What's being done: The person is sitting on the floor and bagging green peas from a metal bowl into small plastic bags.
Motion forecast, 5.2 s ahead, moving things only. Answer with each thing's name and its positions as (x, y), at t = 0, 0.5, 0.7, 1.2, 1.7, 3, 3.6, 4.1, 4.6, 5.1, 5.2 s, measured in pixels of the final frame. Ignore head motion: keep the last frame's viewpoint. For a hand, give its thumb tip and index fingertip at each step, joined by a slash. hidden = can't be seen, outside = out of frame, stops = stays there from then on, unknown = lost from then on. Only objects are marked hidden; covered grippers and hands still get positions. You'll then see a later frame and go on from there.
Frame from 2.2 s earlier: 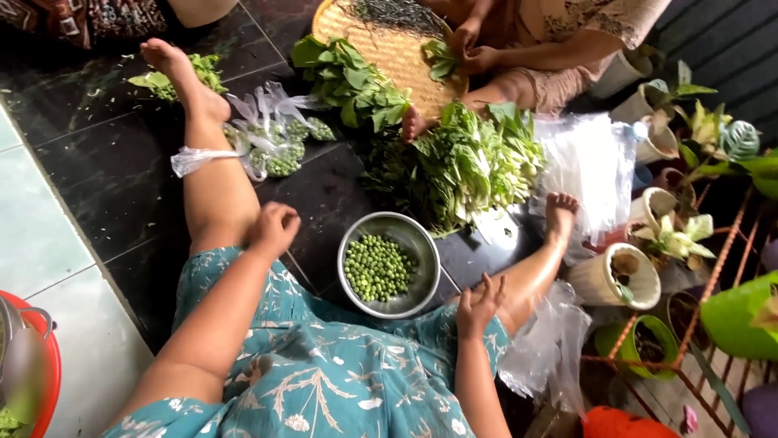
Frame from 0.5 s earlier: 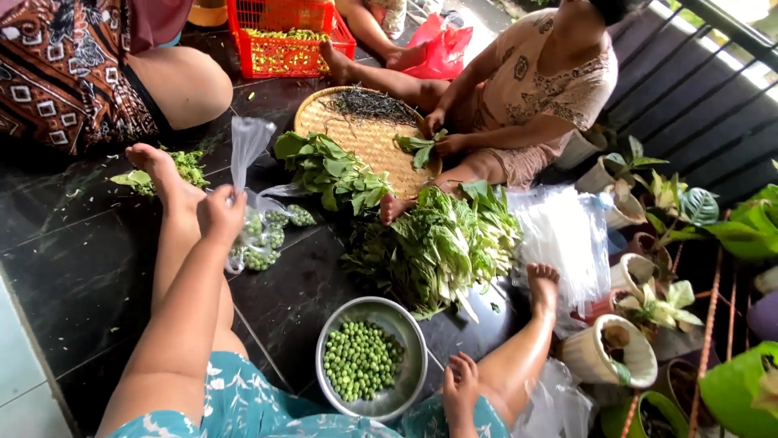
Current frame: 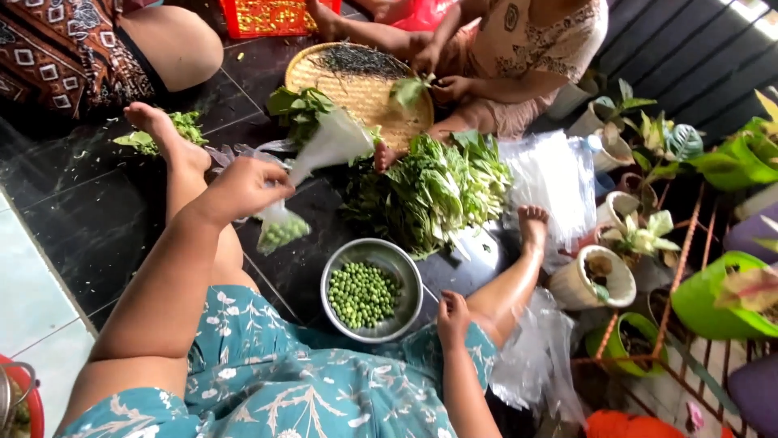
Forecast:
small plastic bag of green peas: (282, 217) (322, 289) (309, 295) (290, 259) (298, 270) (342, 299) (342, 290) (355, 283) (385, 290) (347, 295) (347, 294)
small plastic bag of green peas: (289, 219) (333, 284) (354, 289) (369, 273) (361, 284) (348, 298) (347, 292) (361, 287) (390, 293) (353, 297) (352, 296)
left hand: (286, 195)/(286, 192) (319, 274)/(318, 271) (314, 265)/(318, 258) (305, 239)/(308, 233) (318, 239)/(321, 233) (363, 276)/(367, 273) (362, 257)/(366, 284) (357, 234)/(372, 257) (332, 273)/(321, 263) (374, 320)/(370, 288) (367, 313)/(364, 287)
right hand: (440, 299)/(441, 290) (372, 255)/(398, 212) (381, 248)/(386, 236) (398, 241)/(399, 240) (378, 249)/(378, 243) (361, 274)/(361, 267) (421, 260)/(411, 235) (400, 279)/(350, 273) (422, 298)/(433, 281) (370, 285)/(373, 269) (370, 288)/(378, 263)

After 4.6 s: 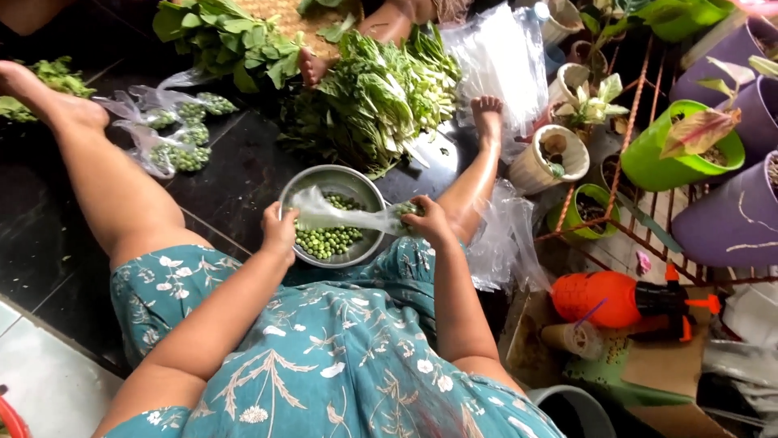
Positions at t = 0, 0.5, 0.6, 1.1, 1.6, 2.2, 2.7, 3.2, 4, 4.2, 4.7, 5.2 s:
small plastic bag of green peas: (359, 218) (321, 230) (321, 228) (327, 230) (335, 230) (331, 232) (338, 225) (348, 208) (356, 187) (362, 187) (515, 151) (525, 253)
small plastic bag of green peas: (365, 219) (327, 231) (327, 229) (332, 232) (339, 231) (336, 235) (341, 228) (351, 210) (365, 202) (366, 202) (520, 157) (527, 258)
left hand: (300, 211)/(286, 203) (354, 249)/(343, 219) (345, 243)/(337, 219) (339, 243)/(333, 223) (328, 239)/(327, 224) (323, 221)/(325, 216) (335, 202)/(336, 196) (293, 201)/(293, 198) (324, 200)/(318, 177) (311, 187)/(307, 174) (211, 224)/(205, 218) (226, 231)/(219, 222)
right hand: (397, 218)/(405, 199) (343, 215)/(343, 198) (343, 218)/(346, 192) (343, 224)/(349, 217) (351, 217)/(357, 215) (361, 210)/(363, 202) (346, 203)/(342, 195) (363, 174)/(356, 168) (368, 166)/(368, 158) (381, 159)/(381, 149) (577, 192)/(582, 183) (533, 298)/(531, 295)

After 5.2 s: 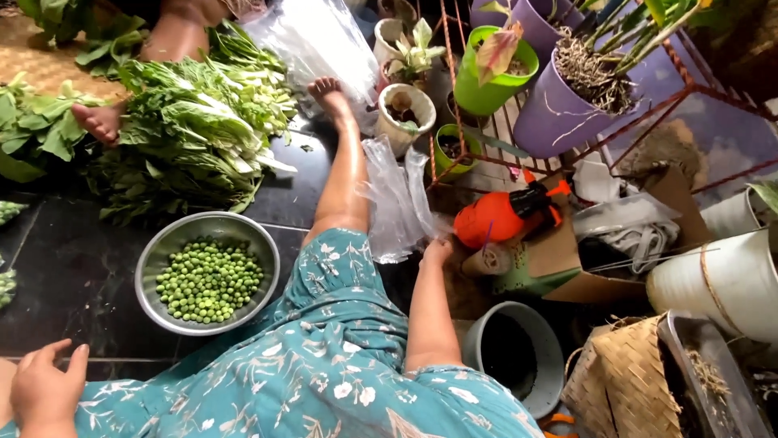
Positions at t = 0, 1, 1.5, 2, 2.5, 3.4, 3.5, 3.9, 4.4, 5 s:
left hand: (81, 348)/(65, 344) (97, 366)/(79, 359) (53, 328)/(34, 329) (7, 344)/(13, 344) (88, 330)/(73, 332) (62, 332)/(59, 345) (35, 328)/(39, 339) (18, 319)/(20, 313) (29, 335)/outside (61, 315)/(9, 300)
right hand: (440, 237)/(437, 235) (387, 206)/(397, 200) (365, 201)/(372, 191) (360, 216)/(376, 180) (333, 213)/(343, 181) (326, 224)/(328, 216) stops

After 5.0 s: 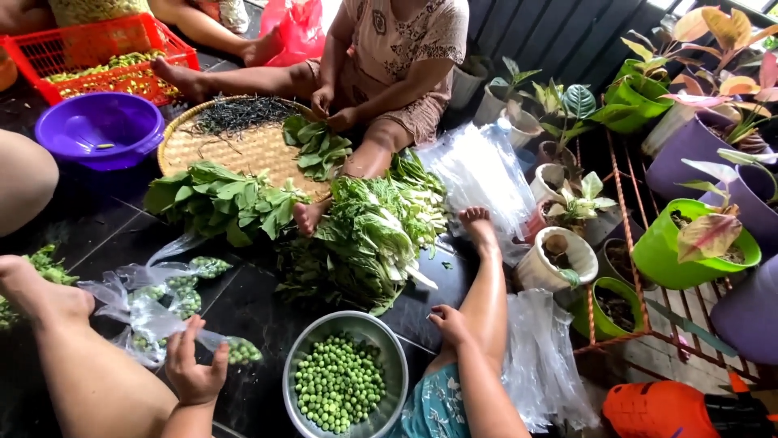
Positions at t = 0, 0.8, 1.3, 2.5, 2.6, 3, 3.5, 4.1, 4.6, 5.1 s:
small plastic bag of green peas: (225, 347) (206, 341) (200, 344) (210, 351) (210, 352) (207, 346) (205, 350) (210, 340) (209, 346) (185, 350)
left hand: (223, 340)/(199, 317) (210, 332)/(176, 309) (220, 345)/(191, 315) (216, 336)/(192, 312) (219, 340)/(195, 312) (219, 357)/(200, 316) (224, 364)/(207, 317) (226, 345)/(206, 310) (229, 364)/(200, 320) (216, 359)/(183, 318)

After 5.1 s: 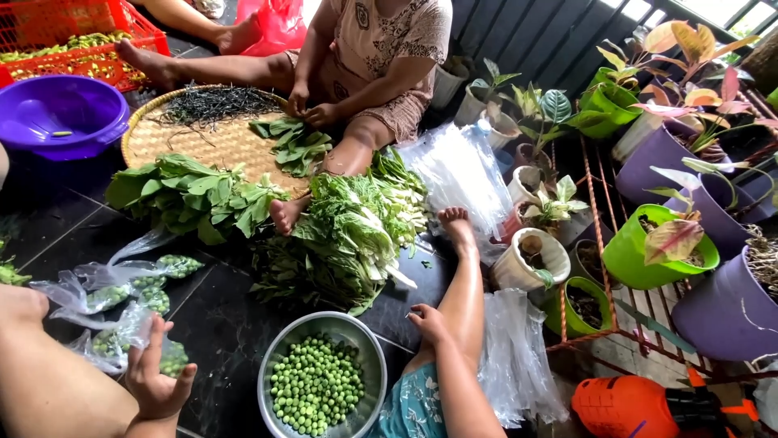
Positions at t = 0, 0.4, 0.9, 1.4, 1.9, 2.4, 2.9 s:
small plastic bag of green peas: (163, 353) (189, 355) (165, 362) (150, 349) (145, 344) (223, 382) (299, 431)
small plastic bag of green peas: (171, 264) (171, 264) (171, 264) (185, 254) (207, 260) (277, 354) (311, 430)
left hand: (194, 361)/(158, 317) (189, 376)/(150, 322) (144, 337)/(96, 333) (167, 328)/(119, 318) (180, 331)/(140, 312) (216, 329)/(208, 288) (320, 344)/(324, 340)
right hand: (410, 315)/(413, 308) (413, 313)/(414, 306) (326, 262)/(320, 253) (153, 289)/(154, 273) (221, 245)/(209, 227) (310, 339)/(284, 319) (325, 391)/(307, 359)

